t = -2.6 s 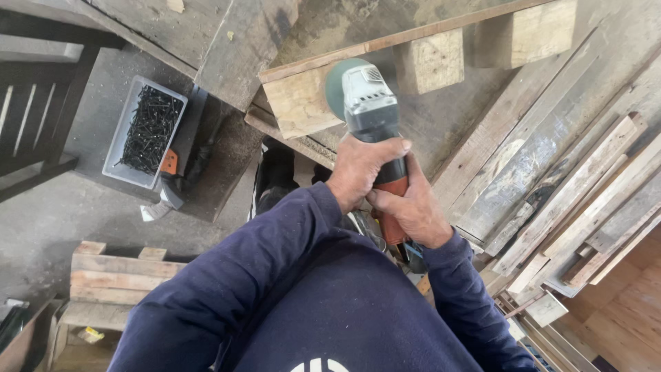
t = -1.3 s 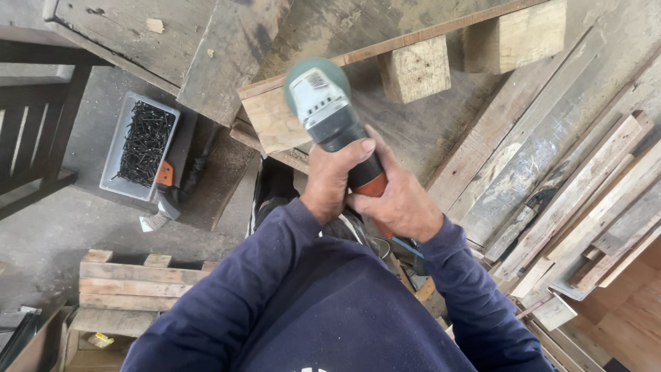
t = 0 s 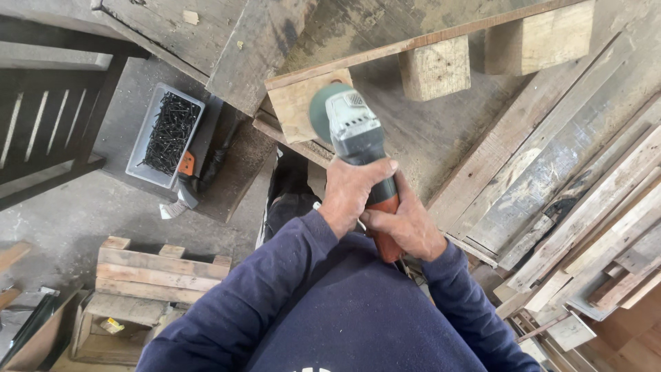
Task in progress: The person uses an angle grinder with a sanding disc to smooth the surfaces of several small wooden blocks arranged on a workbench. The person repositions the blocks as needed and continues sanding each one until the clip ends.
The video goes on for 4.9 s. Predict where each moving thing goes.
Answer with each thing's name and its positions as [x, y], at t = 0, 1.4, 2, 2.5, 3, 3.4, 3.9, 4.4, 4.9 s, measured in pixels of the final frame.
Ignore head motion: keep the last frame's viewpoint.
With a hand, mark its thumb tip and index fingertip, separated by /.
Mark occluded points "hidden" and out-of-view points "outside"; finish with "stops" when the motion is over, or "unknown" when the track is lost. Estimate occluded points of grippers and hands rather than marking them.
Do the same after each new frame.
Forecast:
angle grinder with green sanding disc: [362, 155] [368, 176] [360, 189] [425, 131] [412, 47] [475, 66] [504, 40] [432, 58] [452, 58]
left hand: [391, 164]/[383, 156] [392, 191]/[388, 182] [371, 199]/[366, 181] [446, 147]/[441, 138] [437, 51]/[427, 49] [510, 67]/[492, 67] [538, 46]/[517, 44] [463, 64]/[446, 56] [479, 71]/[462, 65]
right hand: [364, 215]/[377, 169] [369, 243]/[381, 199] [366, 265]/[386, 187] [424, 201]/[459, 131] [429, 116]/[444, 37] [479, 123]/[492, 66] [490, 96]/[497, 62] [431, 121]/[435, 72] [444, 122]/[448, 81]

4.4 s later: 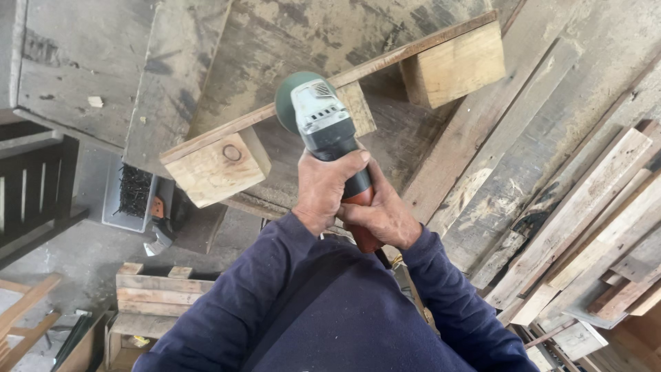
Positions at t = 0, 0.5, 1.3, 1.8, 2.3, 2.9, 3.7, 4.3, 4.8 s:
angle grinder with green sanding disc: [337, 148] [360, 142] [376, 141] [340, 164] [356, 154] [371, 186] [385, 160] [373, 165] [352, 180]
left hand: [362, 156]/[351, 143] [382, 159]/[372, 147] [402, 157]/[389, 144] [371, 165]/[359, 149] [381, 178]/[370, 163] [398, 182]/[388, 168] [410, 188]/[399, 175] [397, 187]/[384, 173] [380, 180]/[371, 165]
right hand: [343, 212]/[351, 152] [356, 212]/[371, 155] [369, 208]/[382, 160] [346, 222]/[355, 164] [356, 224]/[368, 170] [366, 237]/[383, 176] [375, 230]/[394, 184] [367, 234]/[383, 188] [353, 234]/[367, 172]

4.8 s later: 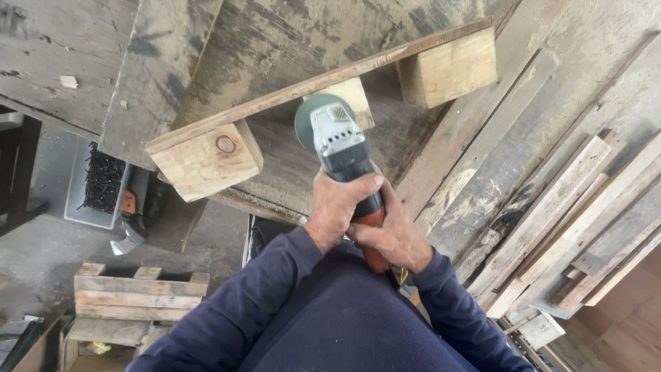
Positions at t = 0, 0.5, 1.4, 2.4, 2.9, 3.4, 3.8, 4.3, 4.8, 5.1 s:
angle grinder with green sanding disc: [349, 168] [349, 154] [360, 176] [367, 206] [356, 208] [369, 198] [355, 196] [334, 175] [335, 189] [350, 199]
left hand: [379, 169]/[369, 154] [374, 170]/[366, 156] [385, 195]/[371, 180] [395, 213]/[384, 198] [384, 224]/[372, 206] [395, 223]/[381, 205] [382, 209]/[372, 195] [361, 194]/[348, 177] [362, 192]/[349, 175] [377, 200]/[369, 188]
right hand: [350, 223]/[364, 162] [352, 223]/[369, 164] [357, 241]/[369, 193] [357, 258]/[374, 205] [351, 266]/[368, 208] [360, 260]/[373, 210] [352, 257]/[368, 195] [338, 242]/[343, 190] [339, 245]/[347, 186] [351, 250]/[358, 194]

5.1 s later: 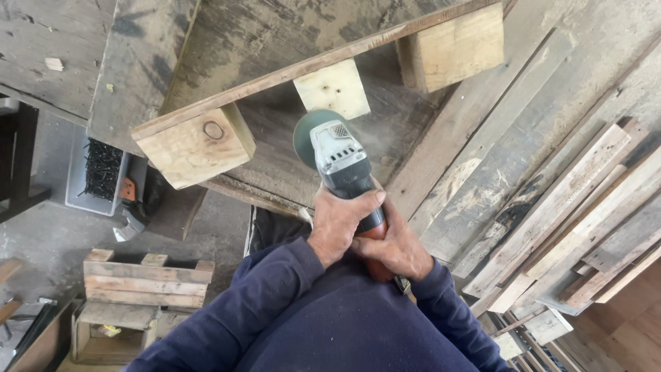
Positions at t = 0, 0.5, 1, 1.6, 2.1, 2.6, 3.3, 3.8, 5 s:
angle grinder with green sanding disc: [352, 185] [351, 182] [333, 172] [330, 171] [346, 181] [368, 177] [364, 175] [361, 162] [252, 187]
left hand: [380, 186]/[372, 173] [378, 191]/[366, 175] [362, 189]/[347, 172] [358, 186]/[348, 172] [374, 189]/[359, 170] [395, 190]/[378, 168] [388, 185]/[370, 161] [392, 178]/[369, 151] [273, 189]/[262, 176]
right hand: [352, 238]/[362, 181] [353, 242]/[365, 180] [342, 239]/[346, 177] [342, 236]/[345, 176] [352, 240]/[360, 175] [365, 232]/[376, 185] [358, 228]/[373, 169] [366, 226]/[372, 169] [285, 242]/[277, 184]

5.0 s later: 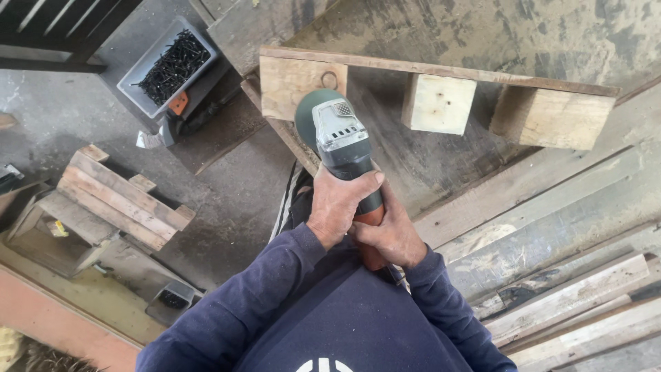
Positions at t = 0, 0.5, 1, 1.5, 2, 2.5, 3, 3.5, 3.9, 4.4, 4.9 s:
angle grinder with green sanding disc: [349, 165] [307, 169] [351, 159] [323, 159] [294, 163] [313, 173] [336, 168] [295, 182] [489, 180] [578, 217] [620, 203]
left hand: [376, 176]/[364, 160] [334, 176]/[320, 161] [373, 169]/[358, 150] [345, 168]/[333, 154] [318, 169]/[306, 154] [335, 187]/[323, 170] [361, 177]/[350, 160] [321, 185]/[313, 175] [514, 209]/[502, 181] [613, 248]/[592, 225] outside/[639, 218]
right hand: [353, 227]/[361, 174] [317, 231]/[322, 174] [344, 219]/[358, 169] [327, 219]/[334, 167] [301, 222]/[310, 167] [317, 238]/[329, 180] [337, 227]/[347, 181] [316, 240]/[316, 183] [455, 239]/[497, 185] [539, 255]/[551, 227] [596, 262]/[595, 208]

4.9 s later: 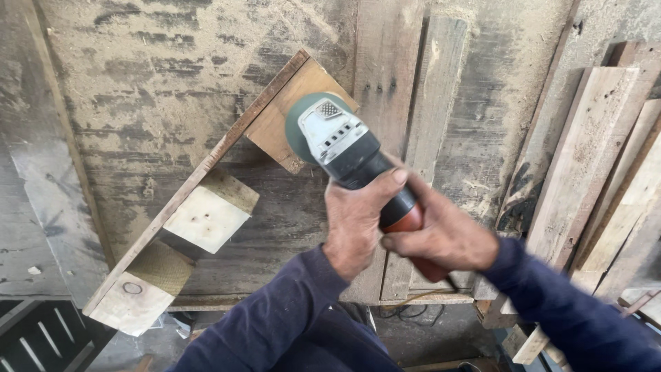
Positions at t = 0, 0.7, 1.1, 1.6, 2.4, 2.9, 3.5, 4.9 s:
angle grinder with green sanding disc: [360, 168] [314, 138] [264, 188] [225, 233] [313, 165] [280, 184] [212, 237] [276, 188]
left hand: [398, 177]/[387, 165] [347, 145]/[335, 133] [288, 193]/[281, 180] [247, 233]/[246, 217] [340, 178]/[327, 161] [301, 198]/[295, 182] [228, 246]/[223, 231] [302, 202]/[293, 187]
right hand: [387, 244]/[379, 162] [339, 219]/[340, 143] [289, 258]/[291, 187] [262, 295]/[250, 211] [325, 236]/[335, 172] [299, 251]/[304, 191] [241, 296]/[238, 226] [291, 259]/[303, 192]

